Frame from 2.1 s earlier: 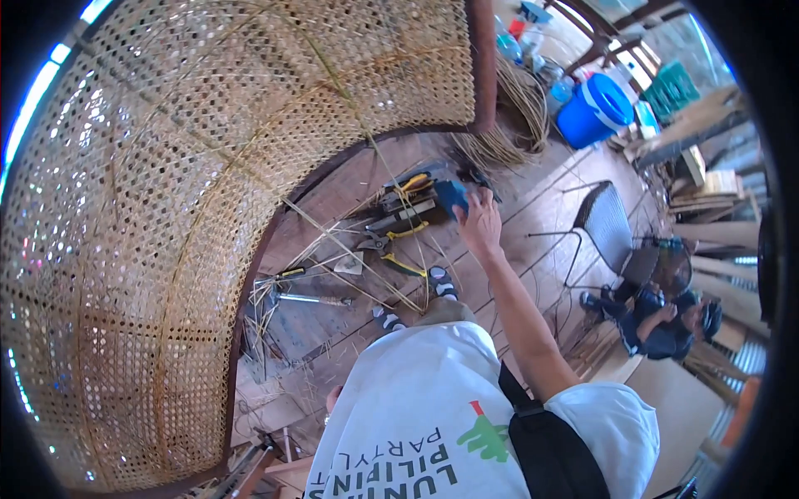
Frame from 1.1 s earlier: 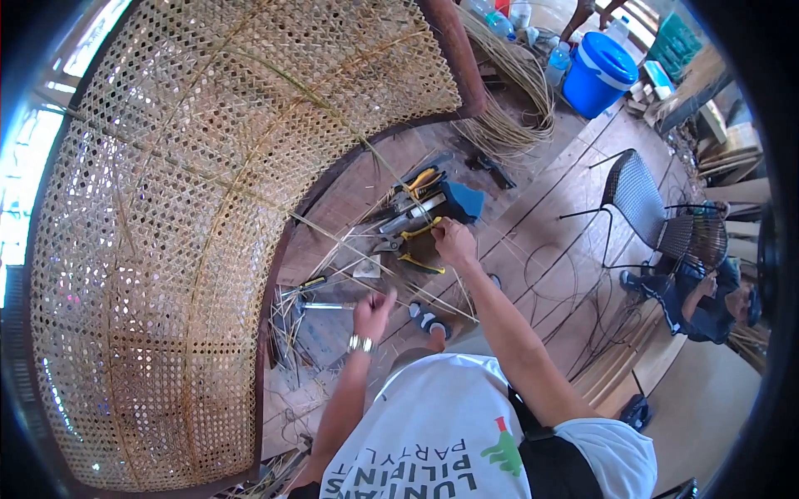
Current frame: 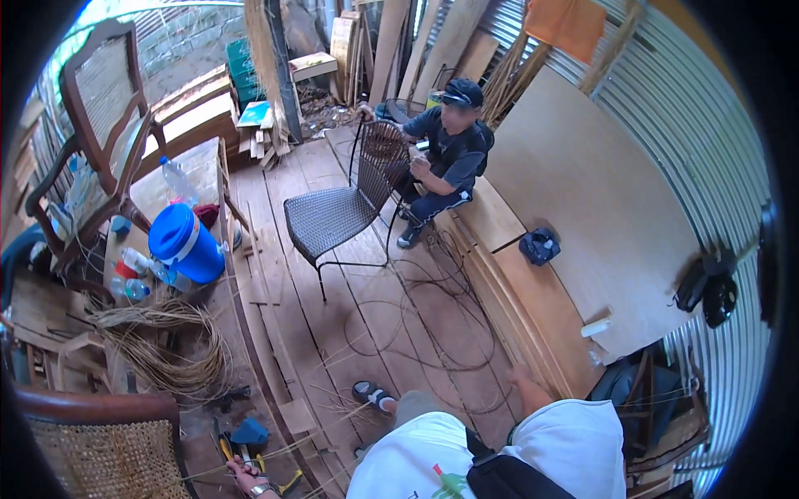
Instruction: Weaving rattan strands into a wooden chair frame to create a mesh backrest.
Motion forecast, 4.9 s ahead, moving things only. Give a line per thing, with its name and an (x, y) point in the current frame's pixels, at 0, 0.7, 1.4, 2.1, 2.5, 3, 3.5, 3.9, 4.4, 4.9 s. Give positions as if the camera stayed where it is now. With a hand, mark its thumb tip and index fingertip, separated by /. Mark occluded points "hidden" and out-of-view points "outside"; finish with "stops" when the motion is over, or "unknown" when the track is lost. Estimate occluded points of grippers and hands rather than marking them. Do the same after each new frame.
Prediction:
long rattan strands: (281, 450) (286, 430) (132, 494) (136, 483) outside outside outside hidden hidden hidden
left hand: (198, 455)/(208, 452) (220, 472)/(220, 474) outside outside outside outside outside unknown
right hand: (474, 368)/(480, 368) (369, 374)/(379, 382) (346, 381)/(352, 376) (375, 371)/(380, 367) (364, 428)/(366, 423) (286, 486)/(285, 481) outside/(249, 497) outside unknown

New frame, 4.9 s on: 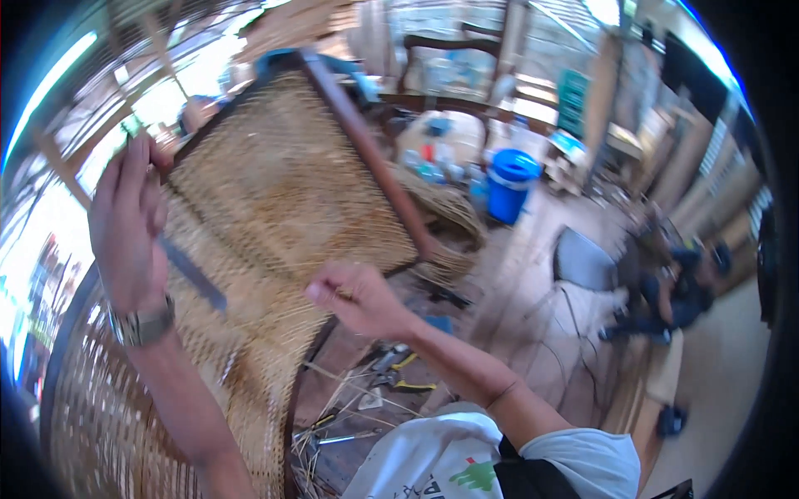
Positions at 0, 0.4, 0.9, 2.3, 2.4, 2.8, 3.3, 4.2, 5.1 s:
long rattan strands: (250, 249) (401, 307) (376, 281) (411, 241) (403, 288) (401, 307) (372, 264) (381, 237) (397, 235)
small metal blade: (190, 272) (357, 306) hidden hidden hidden hidden (373, 316) (359, 241) (349, 214)
left hand: (116, 143)/(133, 139) (326, 245)/(331, 250) (353, 248)/(355, 251) (387, 327)/(383, 323) (377, 352)/(377, 350) (369, 330)/(369, 324) (375, 326)/(362, 331) (361, 245)/(357, 243) (351, 208)/(347, 213)
right hand: (287, 299)/(288, 294) (404, 342)/(403, 340) (370, 275)/(371, 276) (444, 250)/(442, 254) (435, 285)/(433, 288) (402, 295)/(400, 290) (384, 269)/(383, 269) (382, 254)/(380, 251) (413, 244)/(414, 248)

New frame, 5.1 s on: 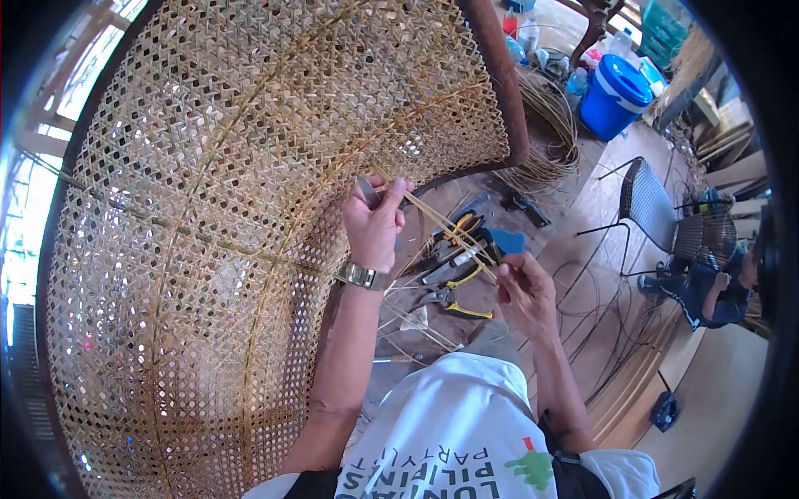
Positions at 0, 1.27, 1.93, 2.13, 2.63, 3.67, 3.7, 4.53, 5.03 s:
long rattan strands: (452, 232) (476, 267) (499, 356) (512, 352) (500, 316) (569, 317) (565, 322) (576, 224) (541, 317)
small metal blade: (368, 192) (404, 336) hidden hidden hidden hidden hidden hidden hidden
left hand: (373, 182)/(365, 187) (385, 332)/(385, 339) outside outside outside unknown
right hand: (476, 271)/(476, 274) (499, 358)/(501, 355) (569, 356)/(562, 354) (567, 347)/(559, 347) (503, 353)/(503, 349) (608, 326)/(598, 327) (609, 324)/(600, 325) (545, 251)/(536, 241) (575, 312)/(569, 314)

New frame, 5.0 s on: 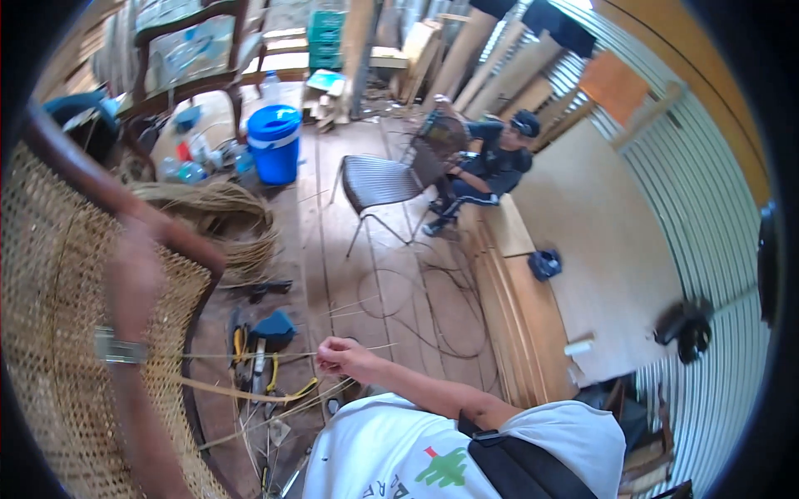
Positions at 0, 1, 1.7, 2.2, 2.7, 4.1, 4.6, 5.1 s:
long rattan strands: (256, 395) (237, 400) (248, 413) (217, 407) (259, 374) (250, 403) (254, 403) (261, 406)
small metal blade: hidden hidden hidden (314, 330) (457, 377) (369, 364) (317, 372) (351, 365)
left hand: (62, 309)/(67, 301) (328, 326)/(320, 328) (323, 352)/(315, 353) (307, 330)/(312, 340) (416, 383)/(411, 378) (344, 367)/(339, 366) (292, 377)/(291, 383) (311, 374)/(304, 384)
right hand: (276, 363)/(277, 367) (289, 361)/(291, 363) (301, 386)/(301, 386) (285, 364)/(288, 370) (281, 341)/(279, 347) (315, 375)/(308, 372) (320, 369)/(320, 374) (326, 370)/(326, 377)

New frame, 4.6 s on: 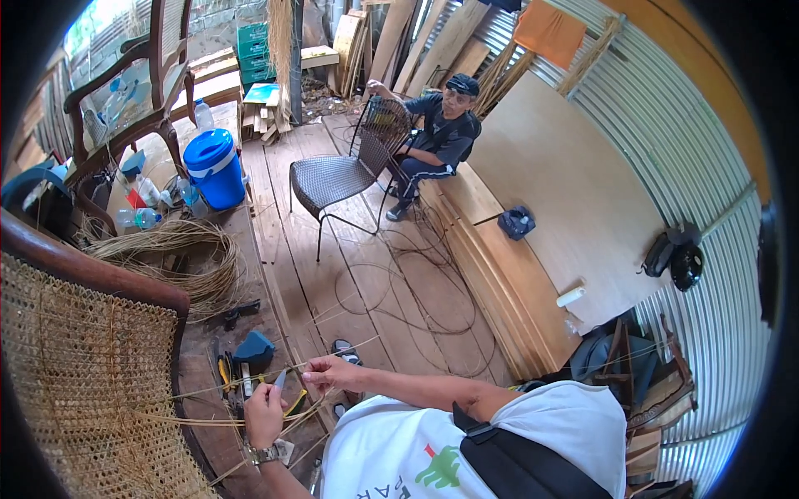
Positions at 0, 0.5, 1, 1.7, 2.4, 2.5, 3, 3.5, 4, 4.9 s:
long rattan strands: (225, 422) (230, 423) (232, 391) (256, 418) (233, 419) (235, 417) (243, 416) (246, 411) (245, 469) (310, 354)
small metal blade: (280, 380) (298, 369) (331, 348) (227, 420) (276, 399) (277, 396) (299, 393) (295, 391) (233, 475) (266, 373)
left hand: (255, 390)/(257, 396) (270, 384)/(268, 395) (317, 386)/(315, 372) (215, 414)/(218, 417) (280, 398)/(278, 400) (278, 397)/(277, 399) (278, 399)/(275, 401) (275, 396)/(272, 398) (209, 465)/(210, 460) (241, 355)/(250, 356)
right hand: (281, 377)/(284, 382) (287, 377)/(291, 384) (290, 373)/(294, 377) (278, 375)/(282, 380) (287, 368)/(290, 375) (289, 366)/(291, 372) (292, 365)/(295, 372) (292, 367)/(295, 372) (299, 439)/(300, 440) (417, 249)/(414, 273)

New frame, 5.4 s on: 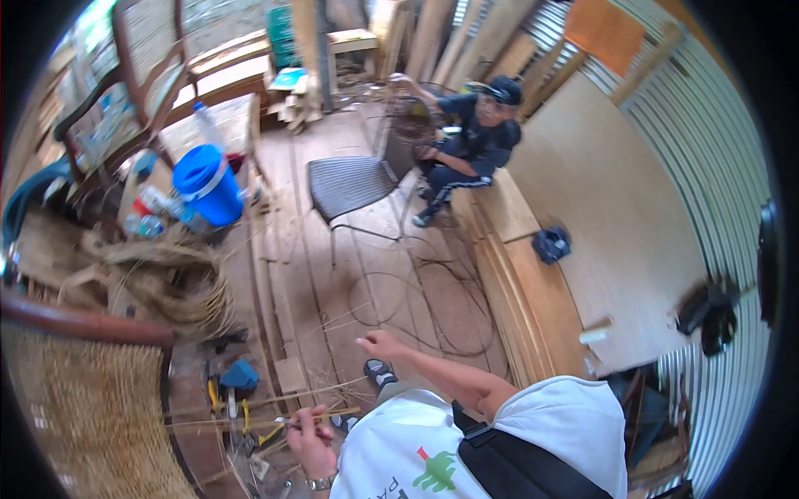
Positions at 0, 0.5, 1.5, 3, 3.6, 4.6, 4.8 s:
long rattan strands: (268, 420) (203, 430) (143, 498) hidden hidden hidden hidden
small metal blade: (295, 425) (281, 448) hidden hidden hidden hidden hidden
left hand: (276, 414)/(285, 415) (273, 442)/(292, 443) (146, 485)/(128, 476) (87, 450)/(86, 448) unknown
right hand: (337, 342)/(347, 349) (148, 469)/(160, 471) outside unknown

